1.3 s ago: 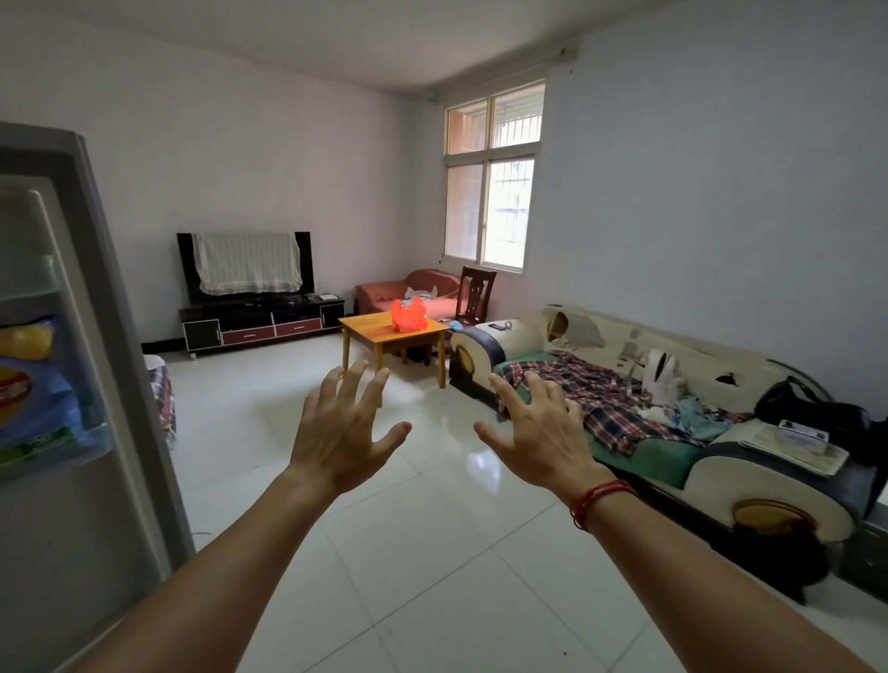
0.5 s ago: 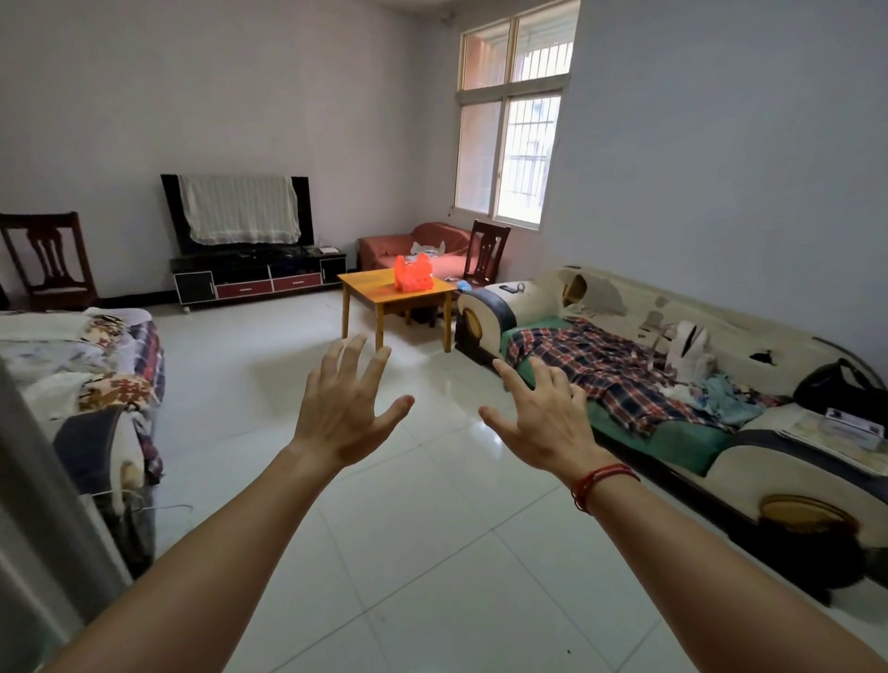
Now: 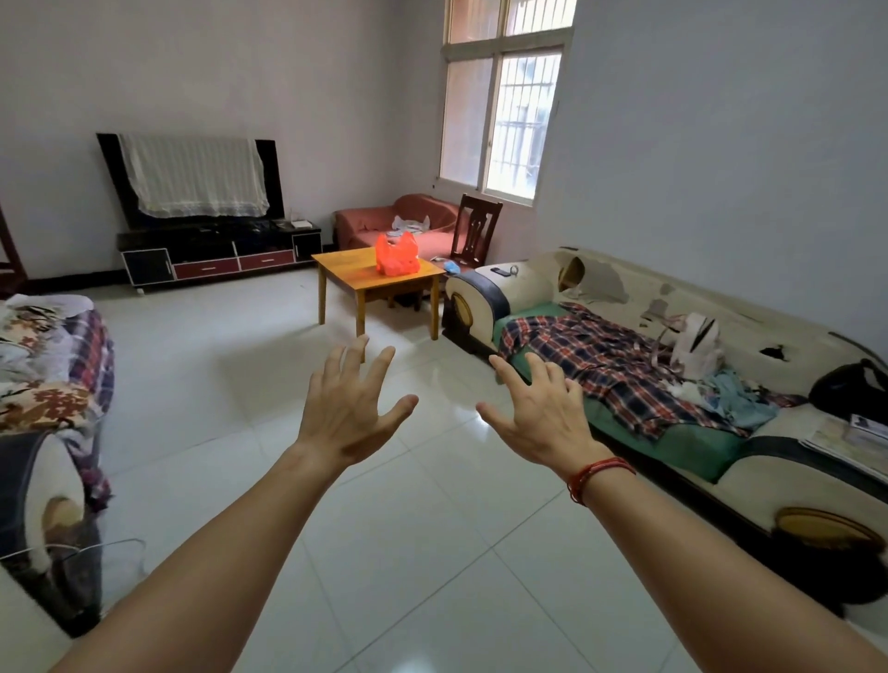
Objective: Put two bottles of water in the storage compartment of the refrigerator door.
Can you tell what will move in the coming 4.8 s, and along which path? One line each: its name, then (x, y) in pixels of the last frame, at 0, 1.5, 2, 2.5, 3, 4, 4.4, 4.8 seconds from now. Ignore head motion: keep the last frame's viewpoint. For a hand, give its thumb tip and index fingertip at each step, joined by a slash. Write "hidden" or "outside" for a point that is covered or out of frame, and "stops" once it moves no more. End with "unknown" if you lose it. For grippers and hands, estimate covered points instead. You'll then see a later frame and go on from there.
left hand: (410, 396)/(387, 353) (410, 238)/(397, 229) (414, 228)/(405, 222) (421, 217)/(411, 212) (413, 213)/(404, 210) (398, 216)/(390, 213) (396, 217)/(387, 220) (396, 218)/(388, 222)
right hand: (481, 398)/(496, 352) (437, 248)/(443, 235) (436, 236)/(441, 227) (441, 224)/(443, 217) (430, 220)/(432, 213) (412, 219)/(413, 214) (409, 224)/(409, 220) (404, 225)/(405, 223)

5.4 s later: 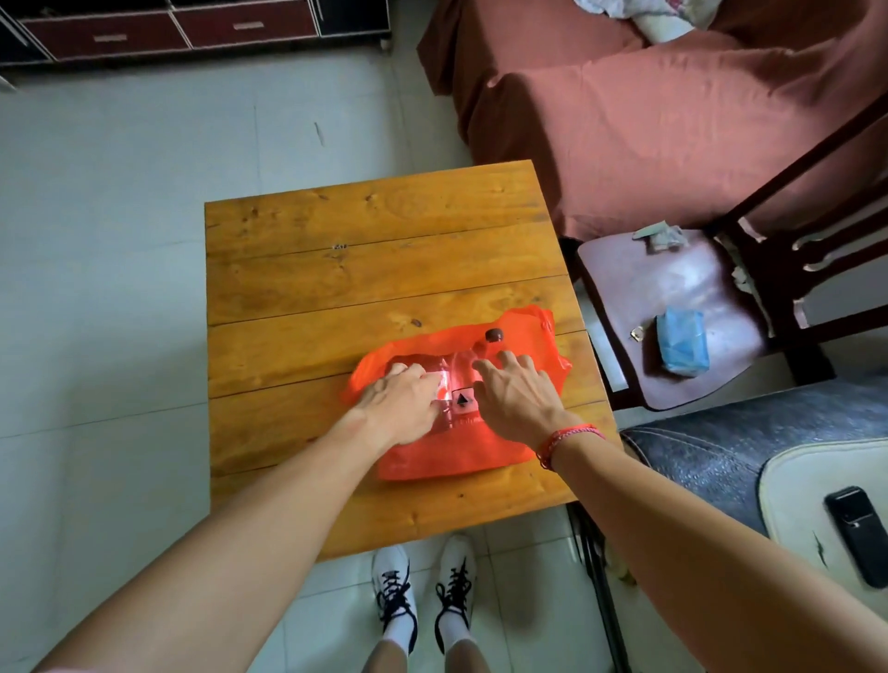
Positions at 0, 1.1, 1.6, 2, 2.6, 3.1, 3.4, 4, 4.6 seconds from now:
white-capped water bottle: (444, 382) (444, 382) (444, 382) (436, 374) (437, 391) (433, 398) (426, 379) (381, 273) hidden
red-capped water bottle: (468, 389) (468, 389) (468, 389) (471, 381) (475, 391) (476, 396) (478, 377) (524, 237) hidden
red plastic bag: (458, 402) (452, 390) (452, 388) (450, 380) (449, 394) (438, 434) stops
left hand: (433, 400)/(434, 384) (446, 379)/(414, 347) (460, 382)/(417, 351) (442, 388)/(421, 352) (452, 409)/(420, 371) (449, 419)/(431, 378) (448, 403)/(423, 360) (437, 288)/(403, 219) unknown
right hand: (479, 381)/(480, 365) (461, 346)/(467, 355) (457, 354)/(475, 353) (455, 367)/(480, 356) (456, 385)/(465, 384) (455, 420)/(477, 389) (450, 407)/(468, 355) (484, 294)/(506, 182) unknown

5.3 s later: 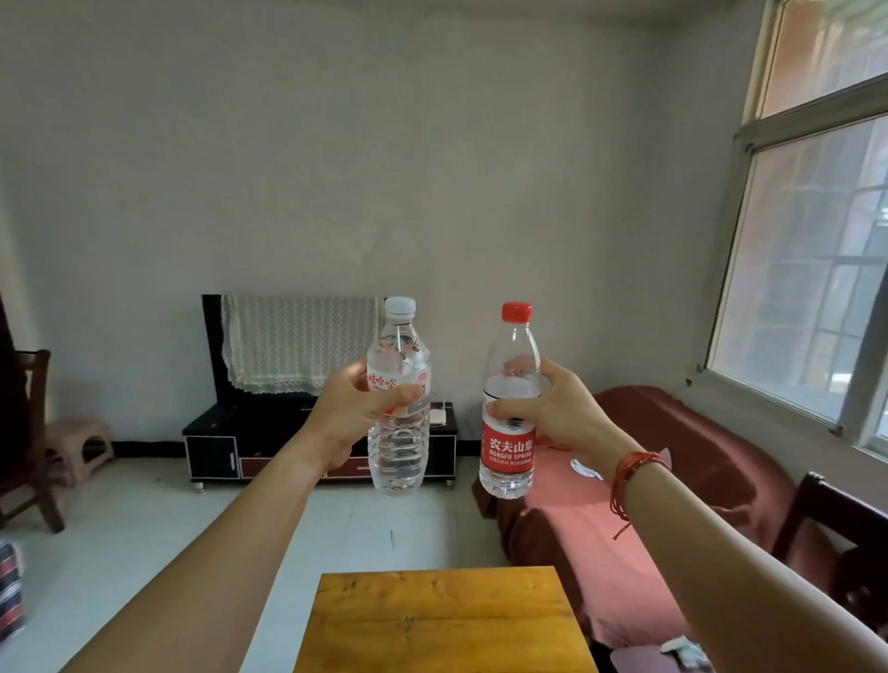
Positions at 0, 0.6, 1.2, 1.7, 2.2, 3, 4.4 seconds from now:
white-capped water bottle: (398, 395) (178, 457) outside hidden hidden hidden hidden
red-capped water bottle: (511, 401) (327, 426) outside hidden hidden hidden hidden
left hand: (419, 395)/(410, 369) (205, 454)/(192, 415) outside unknown
right hand: (489, 410)/(501, 372) (303, 443)/(315, 394) outside unknown

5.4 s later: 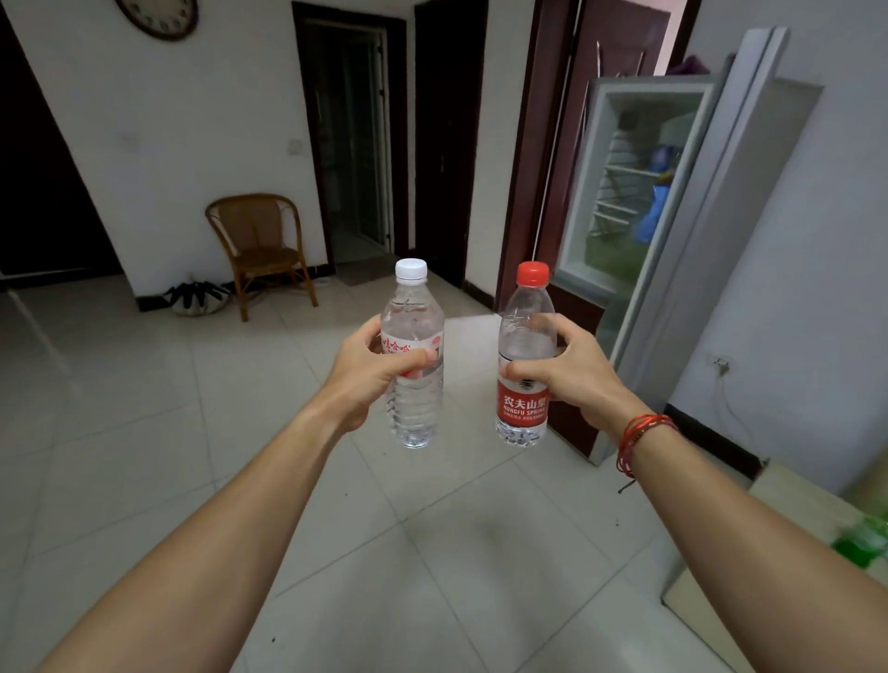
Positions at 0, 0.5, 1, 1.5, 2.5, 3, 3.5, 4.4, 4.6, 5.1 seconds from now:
white-capped water bottle: (412, 354) (402, 262) (415, 228) (435, 200) (519, 194) (574, 198) (603, 207) (628, 231) (634, 238) (638, 254)
red-capped water bottle: (526, 355) (476, 272) (469, 232) (476, 206) (549, 201) (594, 209) (607, 223) (621, 236) (628, 243) (634, 273)
left hand: (432, 359)/(421, 327) (414, 263)/(409, 243) (424, 229)/(419, 215) (443, 197)/(439, 191) (521, 195)/(528, 189) (574, 201)/(583, 194) (596, 209)/(613, 206) (620, 232)/(640, 227) (625, 239)/(646, 235) (629, 257)/(650, 251)
right hand: (501, 370)/(519, 325) (461, 281)/(475, 258) (457, 238)/(468, 221) (466, 210)/(475, 197) (539, 205)/(555, 196) (583, 211)/(603, 205) (599, 225)/(619, 218) (612, 236)/(635, 235) (618, 241)/(642, 243) (624, 270)/(649, 273)

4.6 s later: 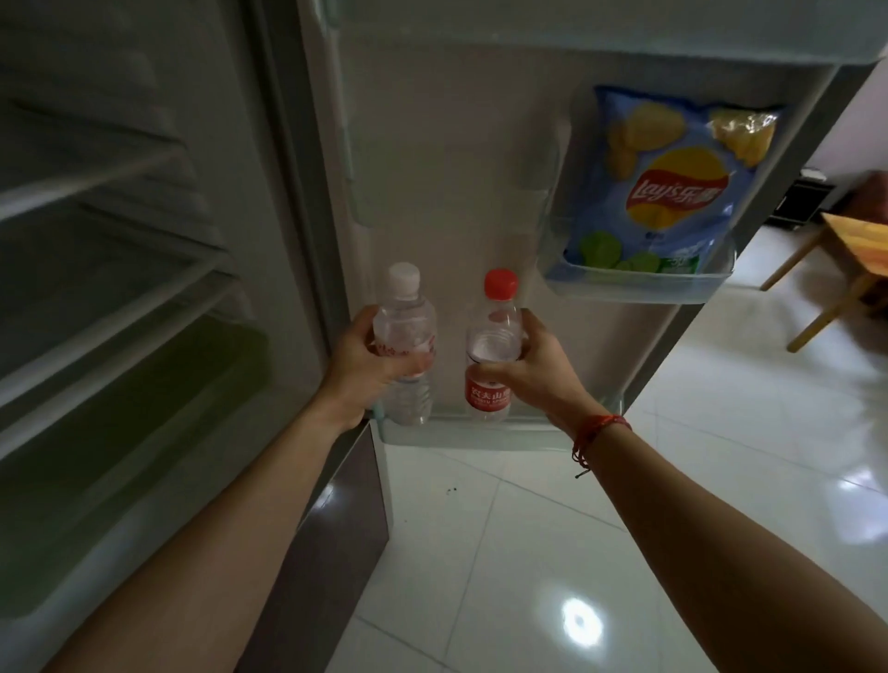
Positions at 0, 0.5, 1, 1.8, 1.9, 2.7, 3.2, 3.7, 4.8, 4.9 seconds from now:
white-capped water bottle: (405, 347) (424, 354) (481, 371) (541, 378) (542, 379) (539, 381) (536, 382) (541, 380) (555, 389) (555, 389)
red-capped water bottle: (493, 347) (492, 365) (543, 378) (585, 387) stops
left hand: (430, 363)/(405, 319) (445, 371)/(426, 327) (497, 394)/(483, 350) (562, 400)/(543, 361) (561, 400)/(543, 361) (554, 400)/(536, 360) (543, 402)/(529, 364) (548, 399)/(532, 361) (578, 432)/(529, 350) (589, 430)/(541, 347)
right hand: (466, 373)/(488, 321) (470, 387)/(489, 339) (525, 395)/(542, 356) (571, 404)/(592, 371) (571, 402)/(592, 373) (571, 406)/(591, 372) (572, 410)/(594, 377) (579, 408)/(604, 364) (650, 438)/(678, 372) (669, 435)/(693, 371)

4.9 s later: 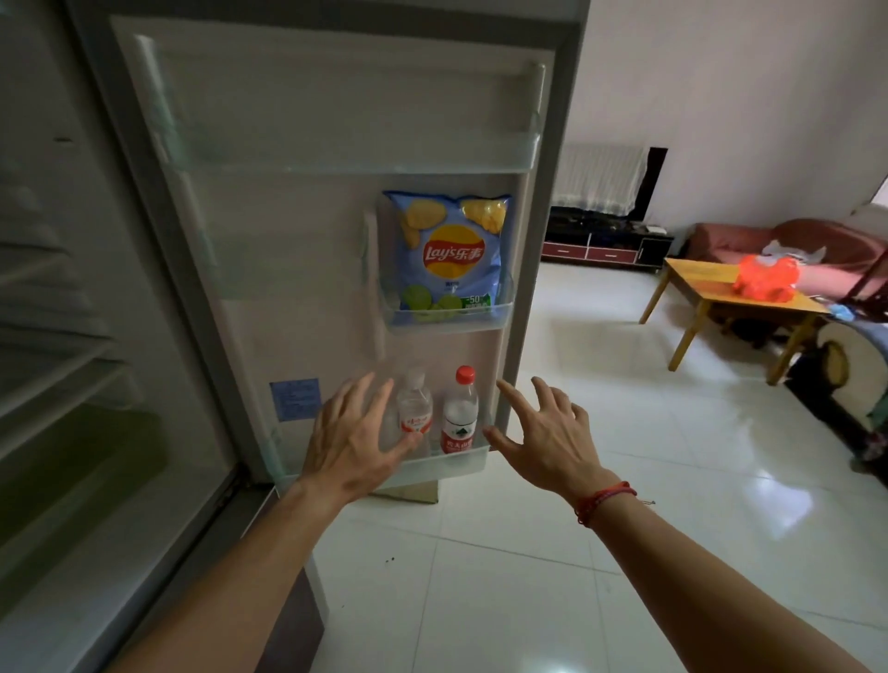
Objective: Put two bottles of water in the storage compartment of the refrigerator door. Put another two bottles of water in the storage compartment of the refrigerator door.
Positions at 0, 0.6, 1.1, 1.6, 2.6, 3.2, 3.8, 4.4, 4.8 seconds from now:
left hand: (416, 428)/(386, 375) (515, 417)/(490, 361) (638, 479)/(623, 409) (735, 520)/(709, 440) (822, 436)/(787, 384) (801, 352)/(778, 326) (840, 303)/(819, 287) (831, 273)/(814, 263) (831, 258)/(817, 249)
right hand: (483, 424)/(500, 375) (606, 431)/(629, 387) (765, 528)/(820, 479) (881, 586)/outside outside (861, 373)/outside (883, 317)/outside (861, 286)/(875, 277) (861, 271)/(874, 263)

